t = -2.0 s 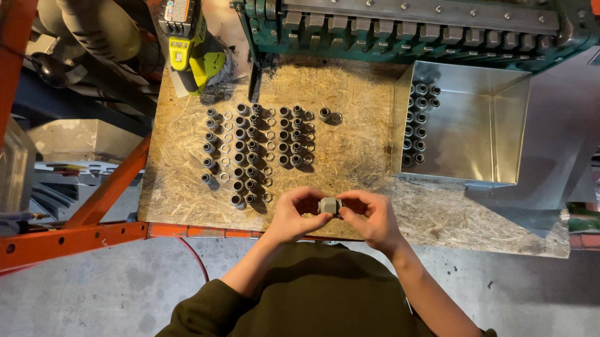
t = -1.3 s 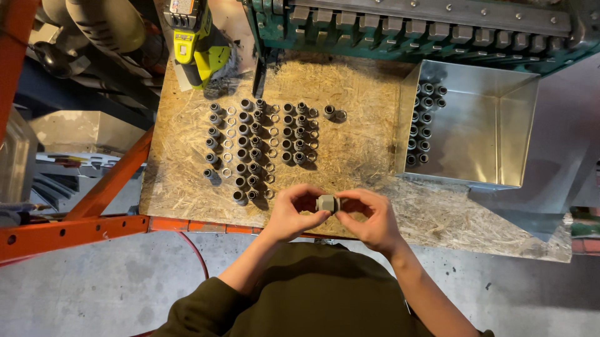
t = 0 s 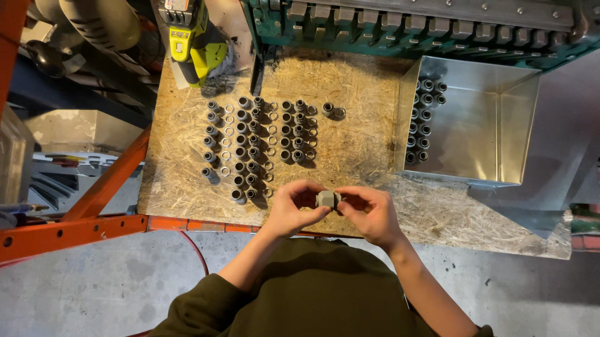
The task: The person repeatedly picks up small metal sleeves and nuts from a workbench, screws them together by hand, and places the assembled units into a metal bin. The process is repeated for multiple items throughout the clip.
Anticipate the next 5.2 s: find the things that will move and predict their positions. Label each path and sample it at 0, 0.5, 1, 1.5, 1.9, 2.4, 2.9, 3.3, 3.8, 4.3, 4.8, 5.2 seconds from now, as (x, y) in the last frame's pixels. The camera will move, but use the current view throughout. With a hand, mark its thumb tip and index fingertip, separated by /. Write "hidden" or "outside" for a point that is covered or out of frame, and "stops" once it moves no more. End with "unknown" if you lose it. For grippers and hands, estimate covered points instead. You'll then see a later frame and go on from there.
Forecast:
gray hex fitting: (325, 199) (325, 200) (323, 191) (326, 139) (325, 128) stops
thin metal lock nut: (337, 199) (339, 200) (346, 194) (358, 150) (348, 135) (340, 130) stops
gray hex fitting: (441, 99) (441, 99) (441, 99) (441, 99) (441, 99) (441, 99) (441, 99) (441, 99) (437, 106) (439, 131) (339, 185) (310, 205)
thin metal lock nut: hidden hidden hidden hidden hidden hidden hidden hidden hidden hidden (348, 187) (323, 209)
left hand: (329, 211)/(324, 192) (329, 212)/(324, 193) (328, 201)/(322, 186) (328, 150)/(327, 130) (326, 138)/(319, 125) (326, 137)/(319, 124) (328, 139)/(319, 127) (335, 168)/(332, 152) (345, 198)/(347, 187) (343, 194)/(345, 179) (343, 197)/(338, 174) (321, 212)/(318, 197)
right hand: (335, 205)/(334, 191) (335, 209)/(336, 192) (339, 204)/(343, 191) (351, 156)/(358, 143) (341, 140)/(347, 127) (337, 134)/(339, 125) (336, 130)/(339, 124) (413, 148)/(415, 139) (431, 115)/(435, 98) (425, 139)/(447, 125) (340, 199)/(347, 179) (319, 215)/(321, 198)

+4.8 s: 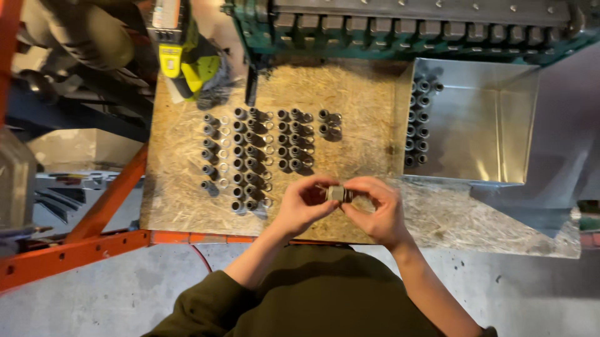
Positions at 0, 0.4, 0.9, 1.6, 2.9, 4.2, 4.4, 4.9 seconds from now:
gray hex fitting: (337, 194) (310, 215) (304, 214) (301, 217) (311, 210) (314, 204) stops
thin metal lock nut: (347, 195) (322, 219) (315, 217) (313, 219) (322, 210) (325, 204) stops
left hand: (342, 205)/(337, 181) (321, 220)/(318, 205) (311, 218)/(308, 204) (312, 219)/(309, 204) (317, 211)/(314, 196) stops
right hand: (339, 207)/(345, 186) (318, 225)/(319, 207) (311, 224)/(312, 208) (309, 225)/(308, 209) (319, 219)/(319, 199) (324, 210)/(324, 194) (320, 216)/(324, 192) (321, 209)/(323, 193)

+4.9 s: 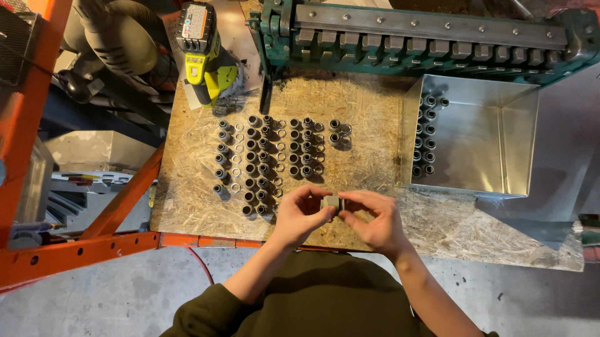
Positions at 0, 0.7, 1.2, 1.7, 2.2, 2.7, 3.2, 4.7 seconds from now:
gray hex fitting: (330, 204) (328, 202) (326, 201) (326, 200) (325, 202) (324, 203) (323, 202) (331, 156)
thin metal lock nut: (341, 204) (339, 202) (338, 200) (336, 199) (337, 203) (336, 203) (335, 201) (345, 158)
left hand: (333, 210)/(328, 196) (332, 207)/(329, 193) (332, 205)/(328, 190) (331, 206)/(327, 191) (329, 207)/(326, 192) (329, 207)/(324, 192) (328, 207)/(324, 192) (335, 166)/(328, 155)
right hand: (338, 210)/(340, 195) (332, 214)/(335, 194) (336, 208)/(336, 192) (334, 212)/(336, 190) (334, 213)/(334, 195) (330, 219)/(335, 191) (332, 211)/(334, 196) (342, 163)/(344, 153)

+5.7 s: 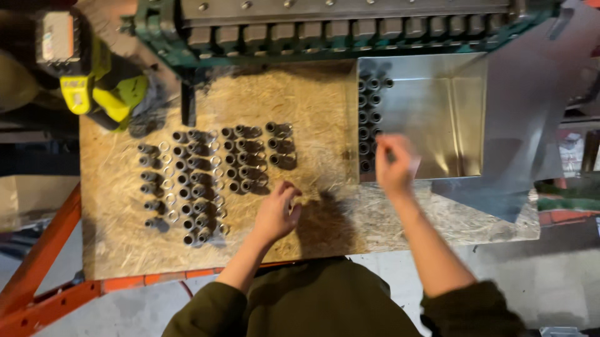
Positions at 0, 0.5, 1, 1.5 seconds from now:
gray hex fitting with lock nut: (388, 83) (384, 85) (374, 147) (295, 227)
left hand: (301, 205)/(300, 195) (300, 227)/(301, 217) (296, 223)/(297, 210) (294, 238)/(294, 215)
right hand: (379, 141)/(374, 141) (382, 94)/(384, 78) (372, 144)/(382, 137) (290, 230)/(300, 216)

